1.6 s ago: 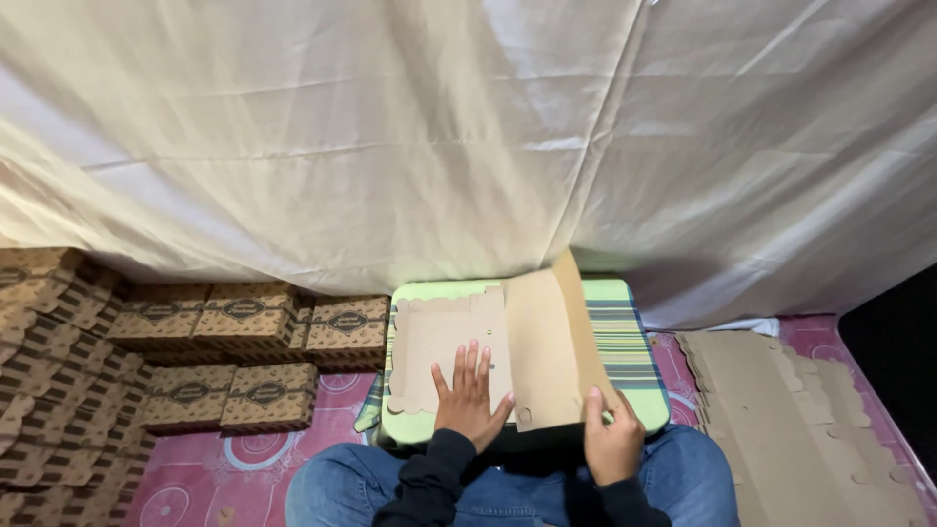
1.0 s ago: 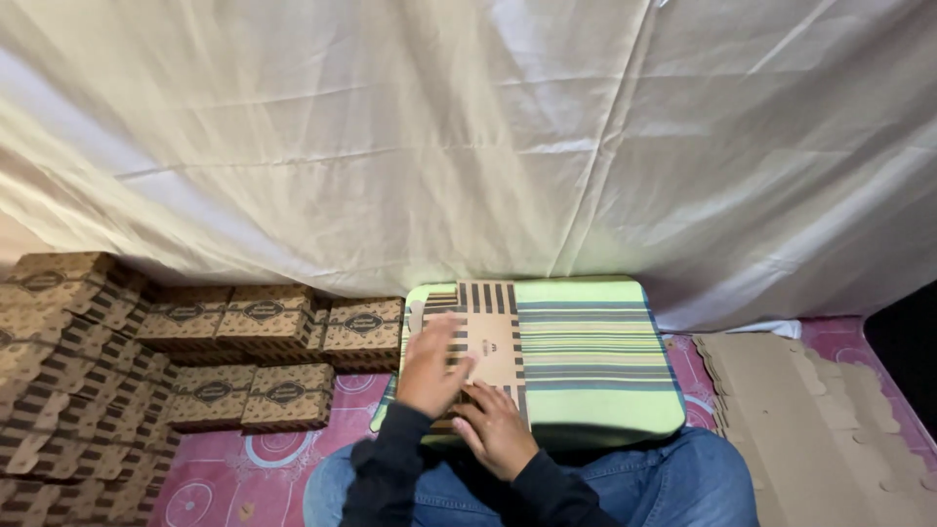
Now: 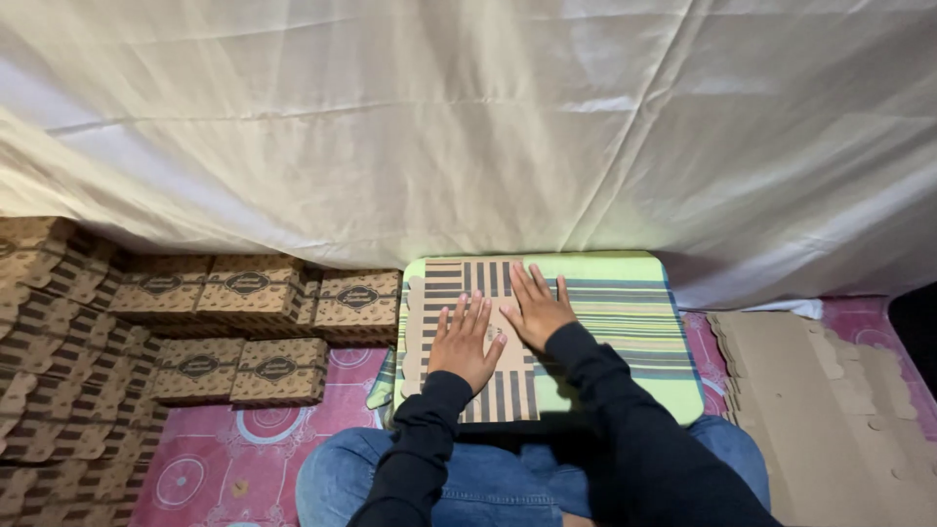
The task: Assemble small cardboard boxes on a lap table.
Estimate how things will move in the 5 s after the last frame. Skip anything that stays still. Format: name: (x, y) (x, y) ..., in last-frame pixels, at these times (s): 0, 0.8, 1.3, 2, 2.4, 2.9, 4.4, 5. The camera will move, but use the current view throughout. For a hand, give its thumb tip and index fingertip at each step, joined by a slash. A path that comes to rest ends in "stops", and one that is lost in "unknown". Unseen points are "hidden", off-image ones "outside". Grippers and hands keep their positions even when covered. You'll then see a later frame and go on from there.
printed brown cardboard box blank: (480, 337) (483, 344) (486, 334) (479, 338) (507, 337) (527, 340) (529, 339) (539, 339)
left hand: (502, 338)/(487, 300) (501, 339)/(485, 301) (478, 334)/(417, 311) (466, 353)/(403, 313) (517, 320)/(491, 286) (445, 363)/(414, 342) (468, 409)/(429, 366) (482, 384)/(447, 348)
right hand: (502, 310)/(512, 270) (533, 452)/(535, 401) (560, 479)/(568, 431) (570, 479)/(575, 432) (599, 468)/(598, 447) (589, 347)/(595, 325) (594, 351)/(604, 324) (593, 350)/(603, 325)

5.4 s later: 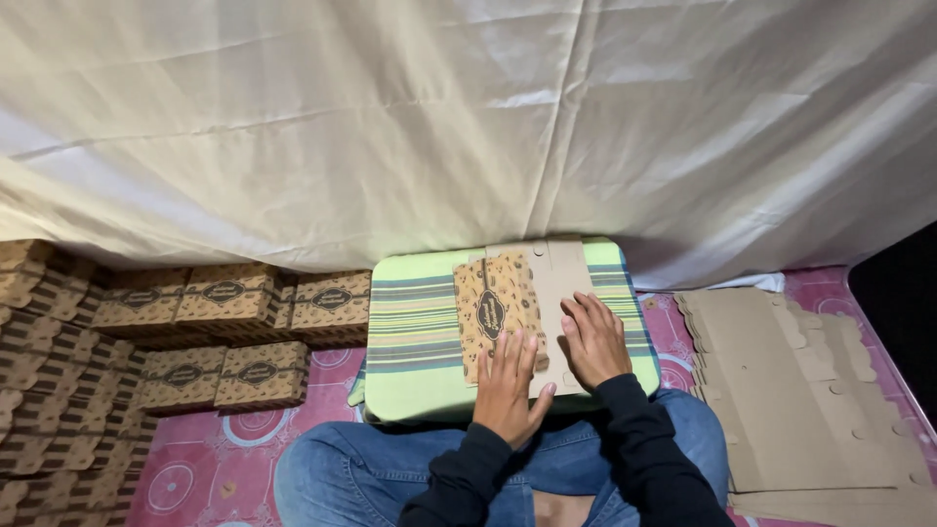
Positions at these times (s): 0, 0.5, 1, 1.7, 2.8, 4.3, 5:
printed brown cardboard box blank: (524, 315) (529, 318) (526, 317) (527, 317) (496, 322) stops
left hand: (550, 385)/(532, 338) (501, 317)/(464, 287) (507, 368)/(467, 331) (514, 374)/(464, 332) (394, 376)/(396, 365) (416, 369)/(404, 363) (453, 380)/(442, 363)
right hand: (565, 322)/(566, 304) (541, 346)/(543, 311) (540, 344)/(543, 312) (573, 324)/(571, 315) (581, 325)/(582, 318) stops

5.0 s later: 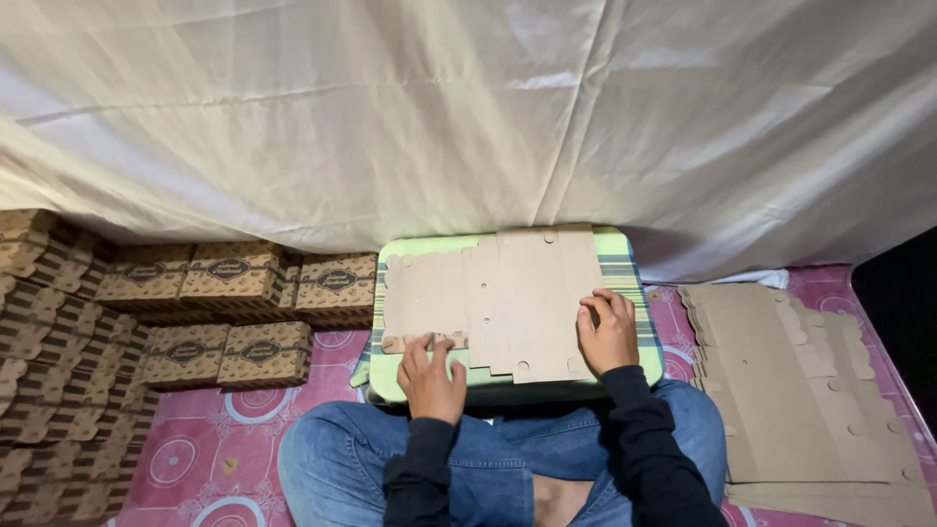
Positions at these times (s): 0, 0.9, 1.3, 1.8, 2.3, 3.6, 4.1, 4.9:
printed brown cardboard box blank: (499, 303) (498, 298) (496, 299) (496, 300) (495, 294) (494, 289) (493, 286) (499, 283)
left hand: (454, 360)/(443, 343) (472, 335)/(447, 334) (506, 335)/(451, 330) (474, 337)/(456, 327) (474, 337)/(456, 328) (473, 335)/(453, 324) (472, 334)/(451, 325) (468, 366)/(446, 342)
right hand: (583, 310)/(584, 303) (581, 307)/(583, 299) (579, 307)/(581, 299) (576, 336)/(581, 326) (528, 382)/(530, 354) (582, 372)/(588, 333) (579, 328)/(616, 286) (619, 340)/(631, 296)

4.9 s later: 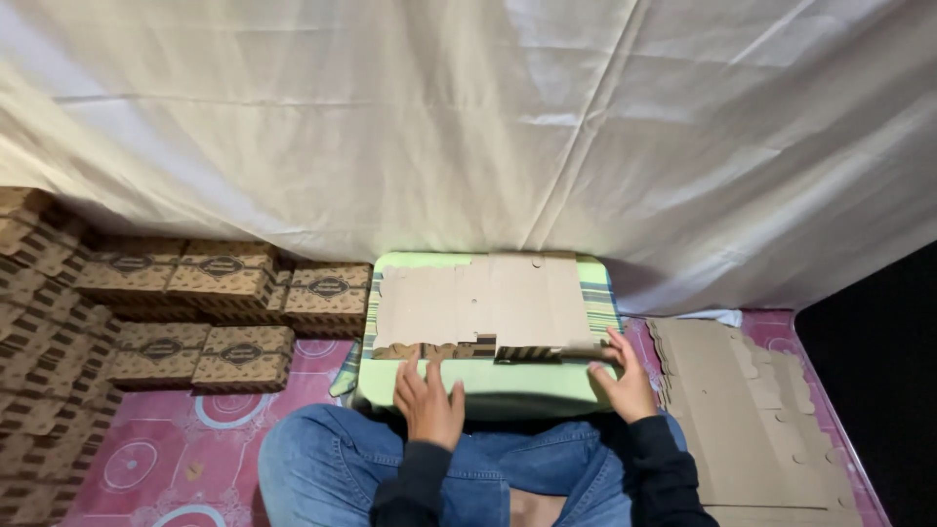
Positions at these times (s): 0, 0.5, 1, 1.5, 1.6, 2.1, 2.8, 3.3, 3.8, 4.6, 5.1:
printed brown cardboard box blank: (490, 306) (453, 369) (470, 373) (495, 402) (497, 380) (513, 334) (509, 318) stops
left hand: (458, 383)/(439, 358) (512, 455)/(510, 437) (400, 477)/(388, 440) (404, 411)/(387, 374) (404, 387)/(384, 348) (390, 371)/(382, 360) (472, 402)/(466, 362) (474, 410)/(473, 366) (443, 411)/(438, 367) (514, 414)/(502, 362) (476, 412)/(450, 365)
right hand: (597, 368)/(609, 327) (504, 444)/(493, 426) (610, 380)/(582, 370) (603, 402)/(596, 385) (603, 392)/(600, 375) (608, 382)/(633, 364) (495, 395)/(497, 363) (491, 390)/(489, 364) (526, 389)/(530, 361) stops

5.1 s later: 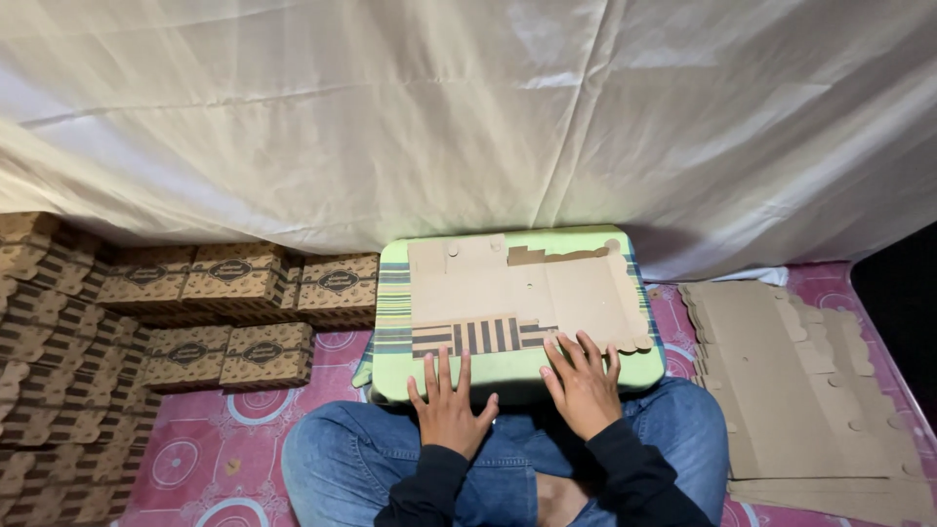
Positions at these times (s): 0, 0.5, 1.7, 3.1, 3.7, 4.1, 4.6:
printed brown cardboard box blank: (521, 297) (520, 300) (500, 304) (499, 309) (497, 318) (504, 324) (513, 320)
left hand: (495, 396)/(463, 350) (438, 354)/(405, 329) (532, 387)/(532, 353) (430, 389)/(430, 378) (555, 438)/(563, 410) (575, 431)/(584, 407) (567, 428)/(581, 402)
right hand: (546, 371)/(550, 342) (581, 356)/(577, 345) (579, 353)/(622, 312) (608, 288)/(614, 282) (582, 205)/(578, 192) (536, 216)/(531, 206) (543, 246)/(530, 233)

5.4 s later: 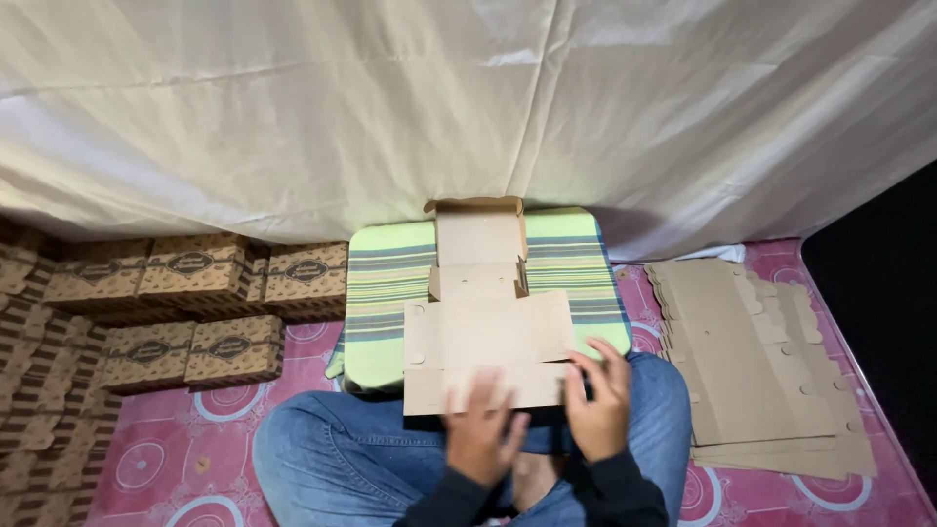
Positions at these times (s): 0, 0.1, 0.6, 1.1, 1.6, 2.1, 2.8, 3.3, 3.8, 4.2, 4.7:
left hand: (516, 419)/(508, 389) (466, 405)/(447, 377) (430, 404)/(417, 402) (462, 418)/(448, 395) (447, 354)/(441, 340) (444, 326)/(440, 322) (439, 327)/(442, 329) (420, 359)/(398, 344) (441, 355)/(431, 336) (442, 355)/(435, 335) (434, 351)/(438, 343)
right hand: (569, 371)/(570, 356) (597, 384)/(612, 367) (573, 396)/(584, 383) (551, 404)/(559, 386) (558, 340)/(556, 326) (546, 321)/(545, 314) (450, 369)/(449, 360) (448, 368)/(449, 363) (449, 371)/(450, 361) stops

